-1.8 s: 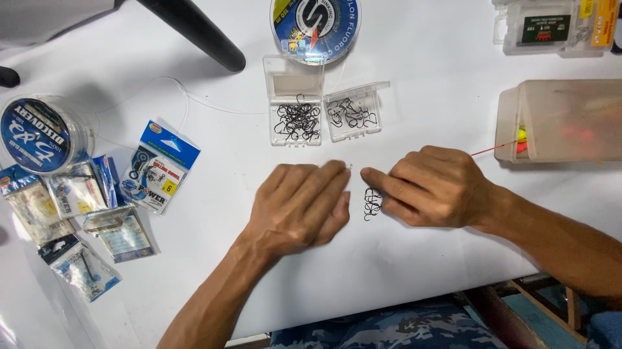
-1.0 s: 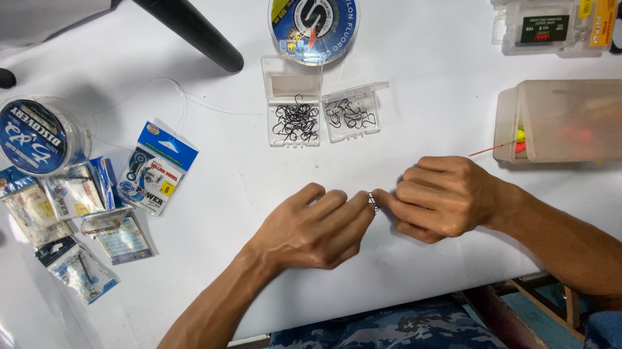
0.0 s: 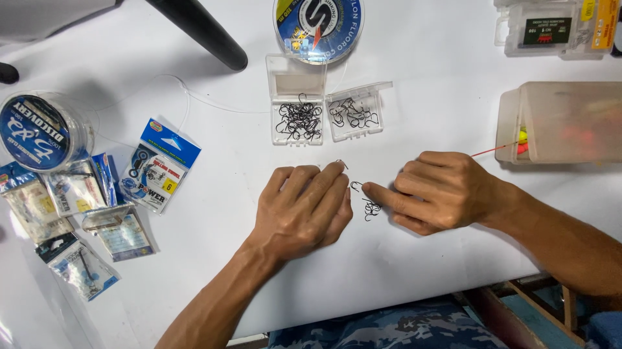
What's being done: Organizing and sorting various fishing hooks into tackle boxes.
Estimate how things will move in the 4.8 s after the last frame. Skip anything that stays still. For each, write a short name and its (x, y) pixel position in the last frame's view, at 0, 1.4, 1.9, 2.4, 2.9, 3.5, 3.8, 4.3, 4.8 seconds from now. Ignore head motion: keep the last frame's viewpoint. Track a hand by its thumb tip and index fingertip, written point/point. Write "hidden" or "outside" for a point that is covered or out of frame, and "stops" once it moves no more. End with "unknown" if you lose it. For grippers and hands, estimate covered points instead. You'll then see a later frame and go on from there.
left hand: (347, 190)/(349, 181) (361, 203)/(368, 182) (326, 163)/(317, 133) (342, 195)/(355, 179) (342, 187)/(350, 167) (338, 196)/(349, 186) (335, 194)/(345, 189) (314, 169)/(324, 160) (325, 180)/(343, 171)
right hand: (392, 197)/(367, 189) (392, 173)/(373, 172) (397, 175)/(367, 176) (376, 190)/(363, 179) (381, 170)/(368, 168) (373, 191)/(355, 184) (375, 186)/(360, 174) (385, 185)/(364, 182) (389, 175)/(365, 166)

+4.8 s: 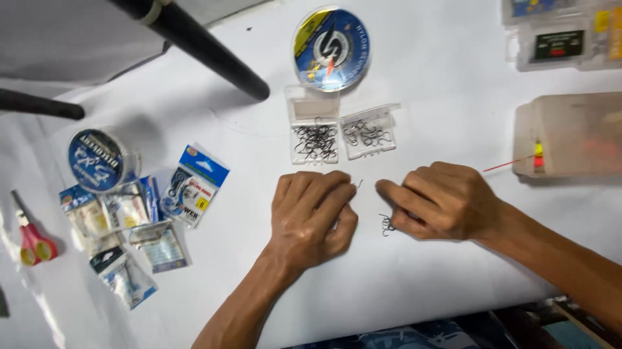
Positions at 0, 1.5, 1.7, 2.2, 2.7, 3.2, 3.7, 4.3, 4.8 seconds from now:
left hand: (340, 197)/(357, 189) (323, 174)/(325, 145) (356, 203)/(373, 189) (356, 202)/(369, 187) (362, 206)/(375, 193) (366, 212)/(382, 197) (324, 172)/(332, 148) (323, 169)/(333, 153) (365, 207)/(376, 192)
right hand: (400, 193)/(378, 185) (413, 225)/(382, 223) (405, 208)/(377, 199) (402, 206)/(373, 199) (389, 194)/(386, 183) (391, 192)/(390, 193) (388, 220)/(379, 215) (394, 210)/(375, 197) (398, 196)/(377, 182)

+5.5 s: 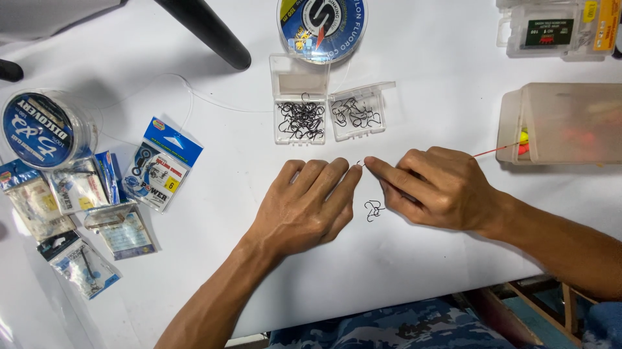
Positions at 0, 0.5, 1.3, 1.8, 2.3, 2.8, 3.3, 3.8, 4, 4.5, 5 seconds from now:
left hand: (348, 190)/(359, 170) (347, 187)/(363, 166) (341, 184)/(353, 168) (347, 185)/(361, 167) (355, 192)/(369, 180) (355, 192)/(371, 182) (312, 151)/(317, 135) (342, 180)/(350, 169) (345, 188)/(365, 170) (342, 180)/(359, 166) (347, 189)/(360, 176)
right hand: (390, 173)/(366, 162) (387, 180)/(370, 166) (390, 172)/(371, 165) (376, 175)/(377, 165) (381, 170)/(382, 170) (376, 181)/(379, 175) (385, 204)/(372, 204) (388, 188)/(373, 189) (381, 186)/(372, 185) (385, 187)/(372, 182) (384, 175)/(370, 170)

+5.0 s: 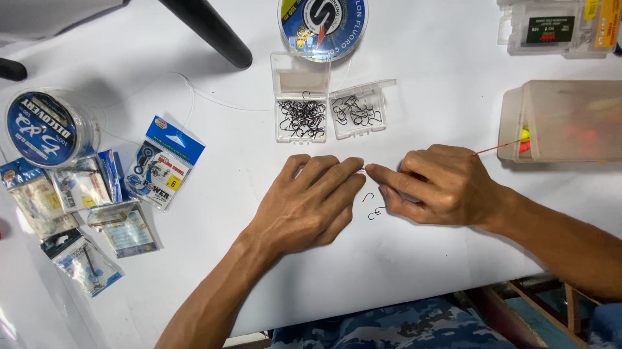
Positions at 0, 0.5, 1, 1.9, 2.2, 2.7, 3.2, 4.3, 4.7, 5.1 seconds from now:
left hand: (347, 190)/(360, 177) (307, 150)/(314, 128) (370, 232)/(362, 219) (365, 228)/(354, 217) (364, 216)/(371, 202) (317, 157)/(316, 130) (359, 214)/(357, 210) (329, 175)/(337, 156) (353, 204)/(360, 197) (354, 203)/(358, 197)
right hand: (384, 175)/(370, 170) (386, 181)/(371, 164) (392, 204)/(373, 184) (379, 202)/(376, 191) (381, 195)/(381, 195) (391, 204)/(385, 201) (393, 212)/(380, 203) (392, 218)/(371, 201) (391, 200)/(369, 185) (392, 183)/(377, 169)

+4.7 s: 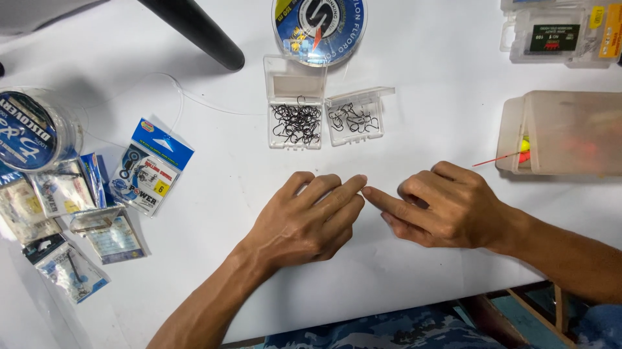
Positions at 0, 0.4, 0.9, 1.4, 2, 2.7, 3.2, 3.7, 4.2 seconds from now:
clear plastic box full of black hooks: (294, 108) (294, 108) (294, 108) (294, 108) (308, 120) (305, 148) (309, 150) stops
clear plastic box with fewer hooks: (356, 116) (356, 116) (356, 116) (356, 116) (364, 127) (365, 128) (368, 136) stops
left hand: (349, 208)/(356, 201) (350, 208)/(354, 202) (364, 216)/(367, 209) (364, 229)/(351, 229) (296, 138)/(269, 91) (287, 160)/(303, 154) (322, 175)/(322, 165) (308, 167)/(320, 165) (294, 167)/(319, 163)
right hand: (387, 205)/(366, 189) (389, 187)/(373, 173) (383, 182)/(388, 179) (330, 140)/(322, 130) (372, 117)/(363, 98) (386, 141)/(370, 110) (390, 152)/(374, 138) (392, 142)/(369, 134) (390, 140)/(376, 133)

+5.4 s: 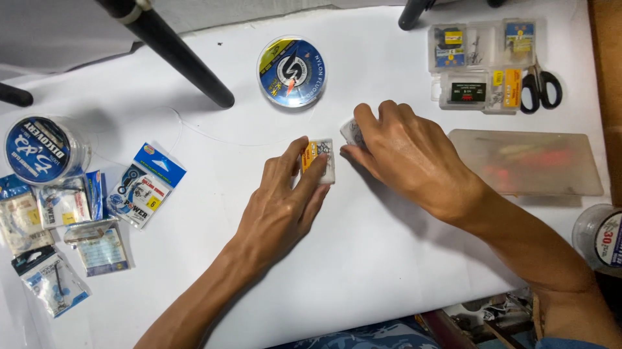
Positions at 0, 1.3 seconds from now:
clear plastic box full of black hooks: (317, 162) (394, 55)
clear plastic box with fewer hooks: (358, 133) (391, 103)
left hand: (324, 188)/(323, 157) (385, 91)/(396, 64)
right hand: (349, 148)/(373, 128) (359, 186)/(376, 141)

